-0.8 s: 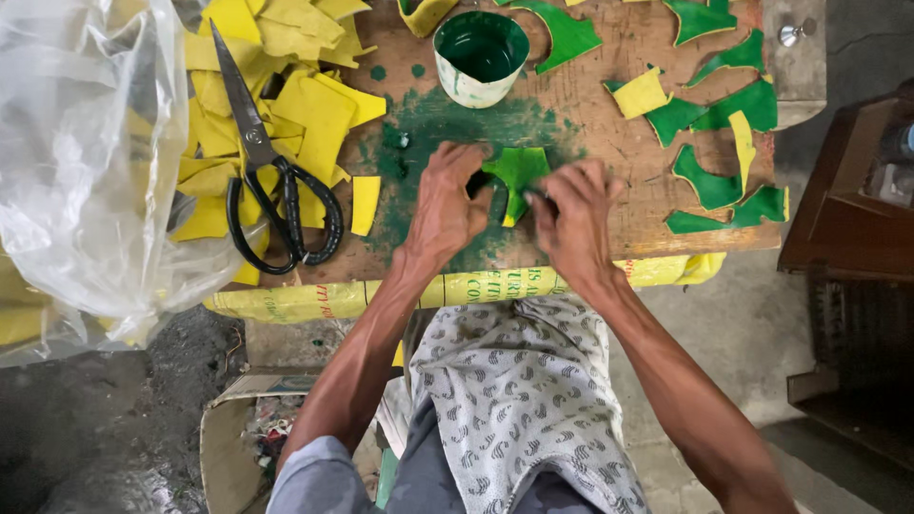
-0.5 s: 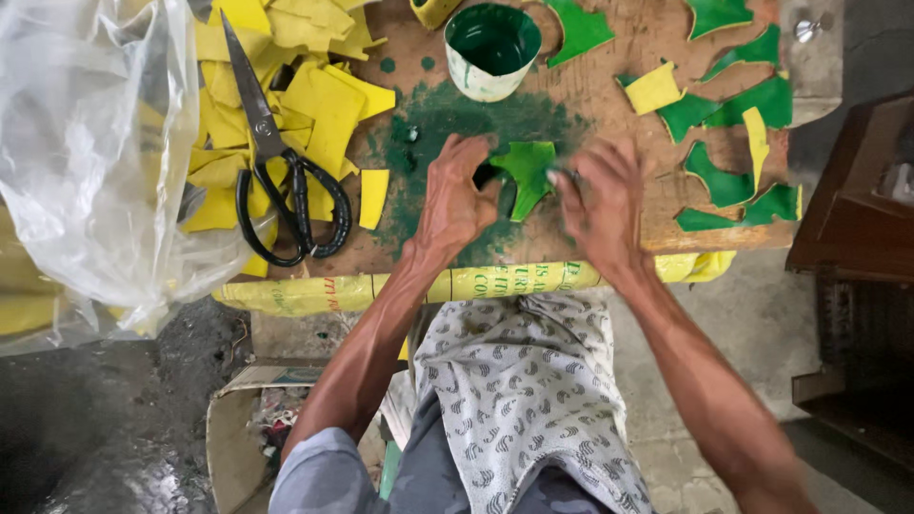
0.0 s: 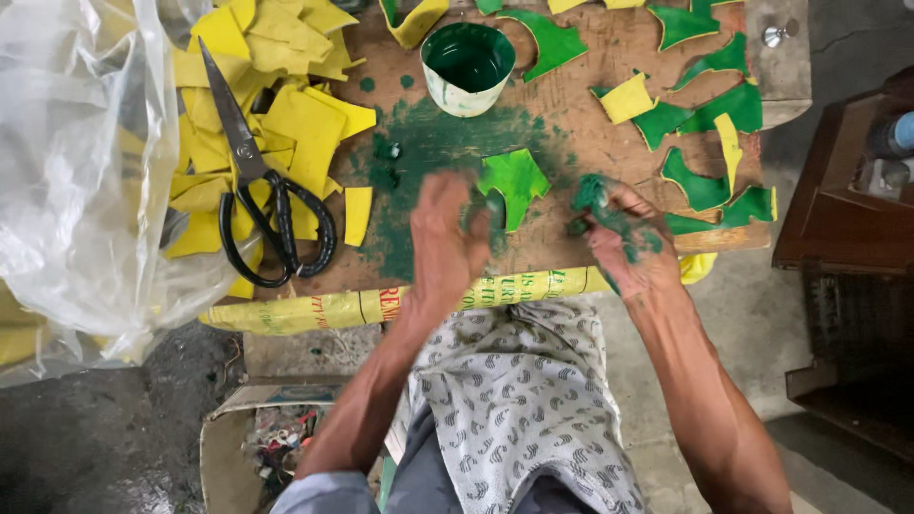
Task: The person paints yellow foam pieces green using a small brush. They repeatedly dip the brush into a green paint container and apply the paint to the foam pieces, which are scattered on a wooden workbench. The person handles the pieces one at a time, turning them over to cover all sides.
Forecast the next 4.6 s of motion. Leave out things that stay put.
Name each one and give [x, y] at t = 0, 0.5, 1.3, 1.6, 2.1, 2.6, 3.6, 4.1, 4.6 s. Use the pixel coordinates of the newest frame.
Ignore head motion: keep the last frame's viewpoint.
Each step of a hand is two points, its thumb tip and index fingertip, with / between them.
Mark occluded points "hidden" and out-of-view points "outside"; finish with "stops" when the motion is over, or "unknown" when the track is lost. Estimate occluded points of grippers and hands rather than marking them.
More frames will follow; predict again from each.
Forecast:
green-painted foam piece: [514, 181] [514, 181] [517, 175] [521, 184] [519, 185] [516, 184] [513, 196] [498, 202] [495, 212]
small green-stained paint dauber: [590, 194] [563, 201] [538, 182] [578, 187] hidden hidden hidden [570, 161] [526, 206]
left hand: [483, 211]/[481, 168] [528, 216]/[524, 177] [489, 198]/[491, 156] [486, 198]/[487, 144] [485, 200]/[487, 146] [482, 203]/[488, 149] [484, 204]/[471, 126] [455, 208]/[452, 159] [430, 201]/[445, 181]
right hand: [601, 208]/[598, 187] [569, 198]/[571, 186] [539, 197]/[534, 194] [566, 202]/[569, 194] [559, 193]/[563, 192] [541, 184]/[544, 184] [535, 172]/[534, 170] [566, 167]/[576, 164] [527, 202]/[530, 201]

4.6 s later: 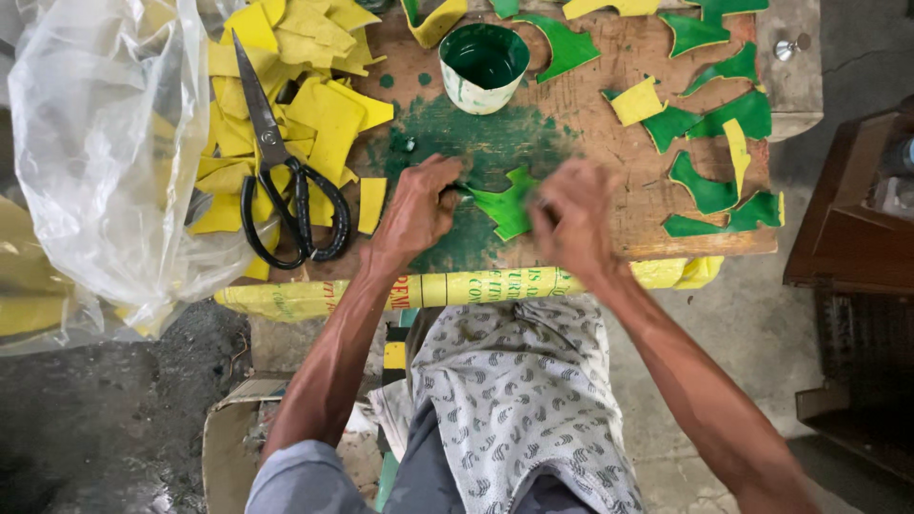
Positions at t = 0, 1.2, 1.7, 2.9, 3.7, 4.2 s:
green-painted foam piece: [504, 206] [506, 215] [523, 210] [445, 88] stops
small green-stained paint dauber: [534, 204] [558, 171] [586, 194] [607, 169] [584, 166] [580, 169]
left hand: [442, 197]/[458, 177] [449, 205]/[462, 163] [502, 253]/[508, 183] [540, 94]/[559, 40] outside [483, 0]/outside
right hand: [536, 200]/[539, 199] [559, 173]/[577, 176] [582, 197]/[588, 190] [607, 180]/[606, 167] [591, 172]/[588, 158] [580, 174]/[582, 165]

